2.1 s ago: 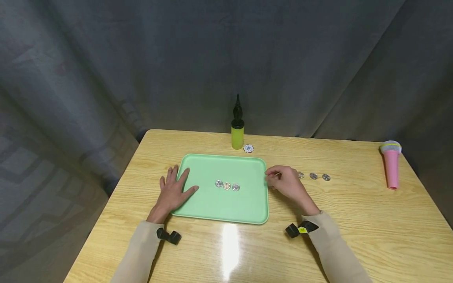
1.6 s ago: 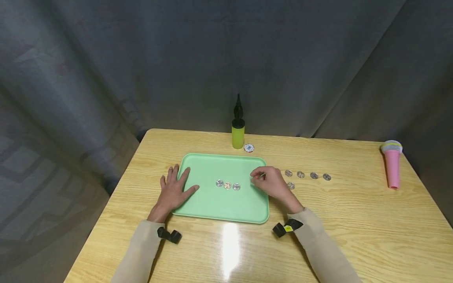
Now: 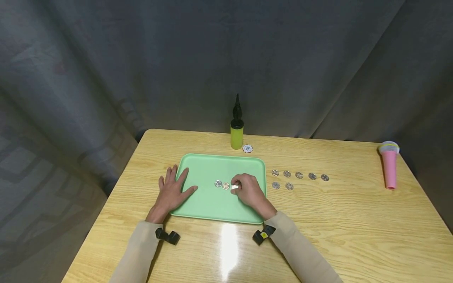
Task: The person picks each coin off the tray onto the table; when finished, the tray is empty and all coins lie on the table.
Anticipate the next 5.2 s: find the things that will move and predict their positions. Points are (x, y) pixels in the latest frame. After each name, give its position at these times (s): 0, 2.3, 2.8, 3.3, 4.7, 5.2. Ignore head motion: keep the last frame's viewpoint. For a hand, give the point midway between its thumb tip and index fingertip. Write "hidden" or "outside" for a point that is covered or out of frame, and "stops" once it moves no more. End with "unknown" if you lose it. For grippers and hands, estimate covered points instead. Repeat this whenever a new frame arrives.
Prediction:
silver coin: (234, 187) (252, 182) (266, 181) (279, 181) (302, 187) (301, 187)
right hand: (233, 190) (255, 181) (270, 180) (285, 179) (308, 186) (309, 187)

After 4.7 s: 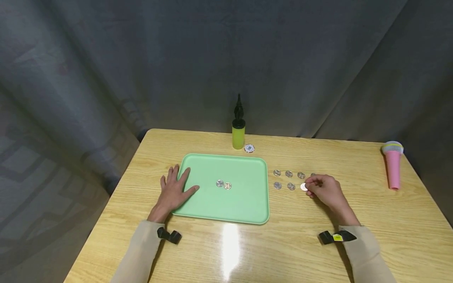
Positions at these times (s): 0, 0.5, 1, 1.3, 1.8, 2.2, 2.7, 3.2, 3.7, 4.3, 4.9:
right hand: (310, 186) (311, 188) (312, 184) (310, 182) (297, 176) (283, 174) (265, 175) (244, 179) (233, 184) (226, 186) (227, 187)

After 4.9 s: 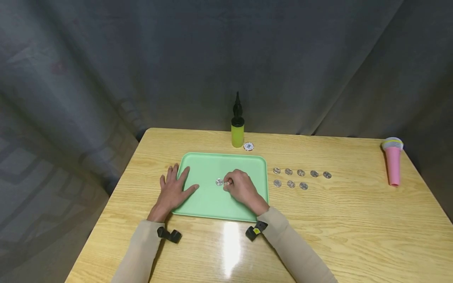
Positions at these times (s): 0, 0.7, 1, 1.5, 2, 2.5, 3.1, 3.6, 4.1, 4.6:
pale gold-tinted coin: (227, 183) (229, 184) (232, 183) (246, 180) (257, 178) (269, 178) (285, 179) (299, 181) (312, 183) (318, 188)
right hand: (226, 186) (229, 183) (233, 182) (249, 178) (261, 176) (273, 176) (290, 177) (305, 178) (319, 181) (325, 186)

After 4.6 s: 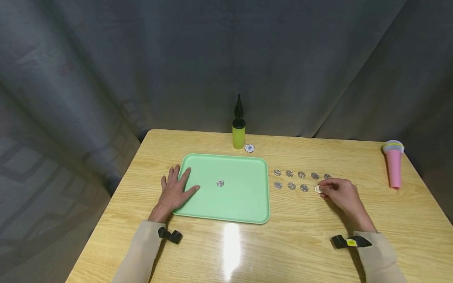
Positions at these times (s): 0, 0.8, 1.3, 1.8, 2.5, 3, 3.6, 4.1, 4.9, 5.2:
right hand: (325, 188) (321, 192) (321, 189) (316, 181) (294, 176) (277, 175) (257, 176) (241, 177) (228, 184) (226, 184)

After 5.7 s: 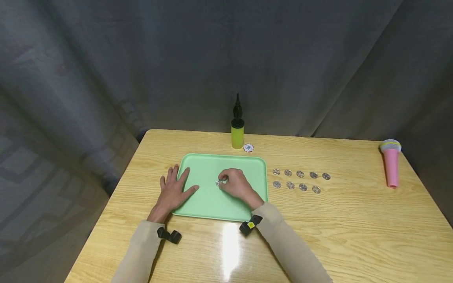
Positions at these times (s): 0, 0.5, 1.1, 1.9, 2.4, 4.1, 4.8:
silver coin: (219, 183) (219, 183) (218, 184) (221, 183) (227, 180) (267, 176) (285, 178)
right hand: (220, 184) (218, 184) (217, 185) (221, 182) (229, 178) (270, 174) (291, 176)

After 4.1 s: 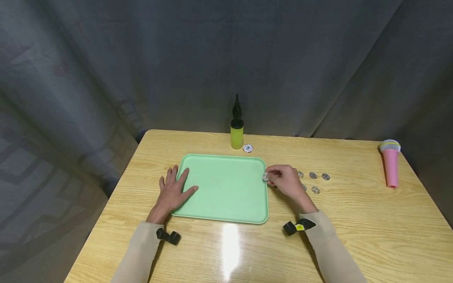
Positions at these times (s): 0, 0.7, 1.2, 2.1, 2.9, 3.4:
silver coin: (266, 177) (285, 178) (298, 179) (327, 188) stops
right hand: (270, 175) (290, 177) (304, 178) (335, 186) stops

